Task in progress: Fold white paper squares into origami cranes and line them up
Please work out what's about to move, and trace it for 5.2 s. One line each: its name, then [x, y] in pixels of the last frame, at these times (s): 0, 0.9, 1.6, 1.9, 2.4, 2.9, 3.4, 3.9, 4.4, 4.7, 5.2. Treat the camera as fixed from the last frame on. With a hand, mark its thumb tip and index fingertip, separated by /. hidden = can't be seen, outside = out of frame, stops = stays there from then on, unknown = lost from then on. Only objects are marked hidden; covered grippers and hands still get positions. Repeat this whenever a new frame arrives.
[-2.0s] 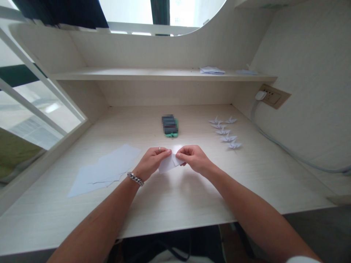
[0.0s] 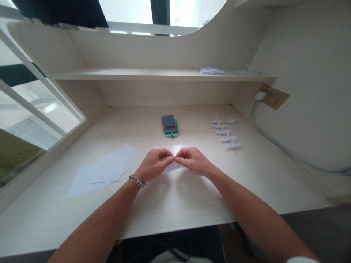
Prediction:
folded white origami paper: [173, 166] [170, 159] [171, 172] [177, 164] [174, 161] [171, 164] [170, 165] [172, 162] [173, 157] [173, 158] [180, 168]
left hand: [175, 157]/[174, 161] [171, 152]/[170, 155] [176, 158]/[175, 162] [172, 158]/[172, 161] [176, 155]/[174, 158] [174, 157]/[173, 161] [173, 156]/[172, 160] [172, 153]/[173, 152] [172, 152]/[171, 149] [176, 151]/[174, 155] [182, 160]/[179, 162]
right hand: [178, 159]/[176, 163] [183, 157]/[181, 161] [177, 156]/[178, 159] [184, 148]/[186, 151] [183, 148]/[185, 151] [183, 158]/[181, 160] [176, 158]/[177, 157] [178, 156]/[178, 152] [176, 157]/[178, 147] [176, 155]/[177, 149] [182, 162]/[184, 165]

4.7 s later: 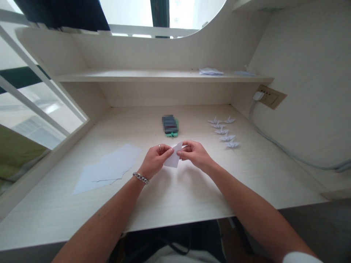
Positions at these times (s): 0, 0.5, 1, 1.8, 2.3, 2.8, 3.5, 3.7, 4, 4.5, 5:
folded white origami paper: [173, 156] [179, 166] [181, 170] [182, 172] [179, 178] stops
left hand: [176, 150]/[174, 154] [182, 158]/[179, 161] [179, 165]/[181, 158] [180, 170]/[179, 168] [177, 171]/[177, 167] [177, 172]/[177, 170] [179, 170]/[180, 163] [177, 168]/[178, 163] [182, 172]/[178, 165] stops
right hand: [176, 154]/[177, 148] [182, 160]/[184, 163] [185, 164]/[184, 167] [185, 170]/[187, 172] [186, 174]/[182, 168] [187, 176]/[182, 170] [184, 177]/[183, 172] [183, 176]/[183, 172] [183, 177]/[183, 172] [181, 175]/[183, 173] [182, 172]/[183, 171]

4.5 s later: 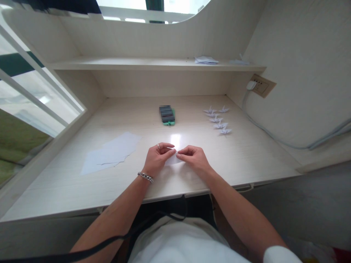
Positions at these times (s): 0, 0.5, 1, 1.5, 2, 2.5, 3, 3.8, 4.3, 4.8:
left hand: [176, 151]/[174, 147] [178, 152]/[175, 149] [178, 152]/[176, 150] [177, 153]/[176, 150] [178, 153]/[176, 153] [178, 152]/[176, 154] [177, 153]/[176, 154] [178, 152]/[176, 155] [178, 151]/[174, 153] [177, 151]/[174, 153]

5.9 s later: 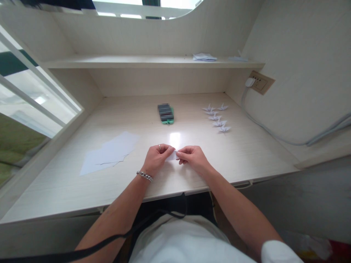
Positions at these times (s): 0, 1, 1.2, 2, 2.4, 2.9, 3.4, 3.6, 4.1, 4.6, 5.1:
left hand: [176, 149]/[175, 153] [175, 150]/[173, 152] [176, 150]/[173, 153] [175, 150]/[173, 153] [177, 151]/[174, 154] [176, 150]/[173, 154] [175, 149]/[173, 151] [175, 150]/[173, 152] [177, 152]/[175, 154] [175, 147]/[174, 154] [180, 159]/[177, 153]

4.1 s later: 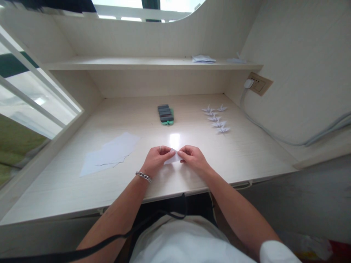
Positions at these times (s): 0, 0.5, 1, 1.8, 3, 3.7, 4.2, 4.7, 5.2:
left hand: [177, 152]/[175, 155] [174, 148]/[173, 154] [179, 159]/[177, 154] [178, 160]/[177, 156] [177, 151]/[174, 151] [177, 151]/[175, 154] [168, 145]/[166, 148] [169, 145]/[167, 147] [174, 150]/[173, 153]

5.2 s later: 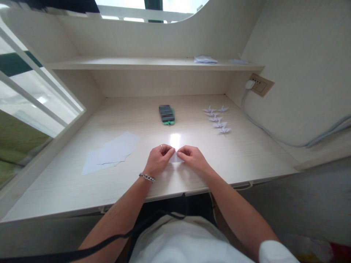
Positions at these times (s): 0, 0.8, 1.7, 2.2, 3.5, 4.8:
folded white origami paper: [175, 158] [168, 151] [175, 152] [183, 154] [179, 150] [169, 121]
left hand: [176, 150]/[174, 153] [166, 143]/[164, 146] [171, 146]/[170, 149] [174, 154]/[175, 157] [176, 150]/[175, 154] [171, 121]/[168, 122]
right hand: [178, 154]/[177, 156] [187, 154]/[186, 156] [183, 144]/[183, 147] [184, 142]/[184, 145] [181, 143]/[181, 146] [171, 126]/[170, 126]

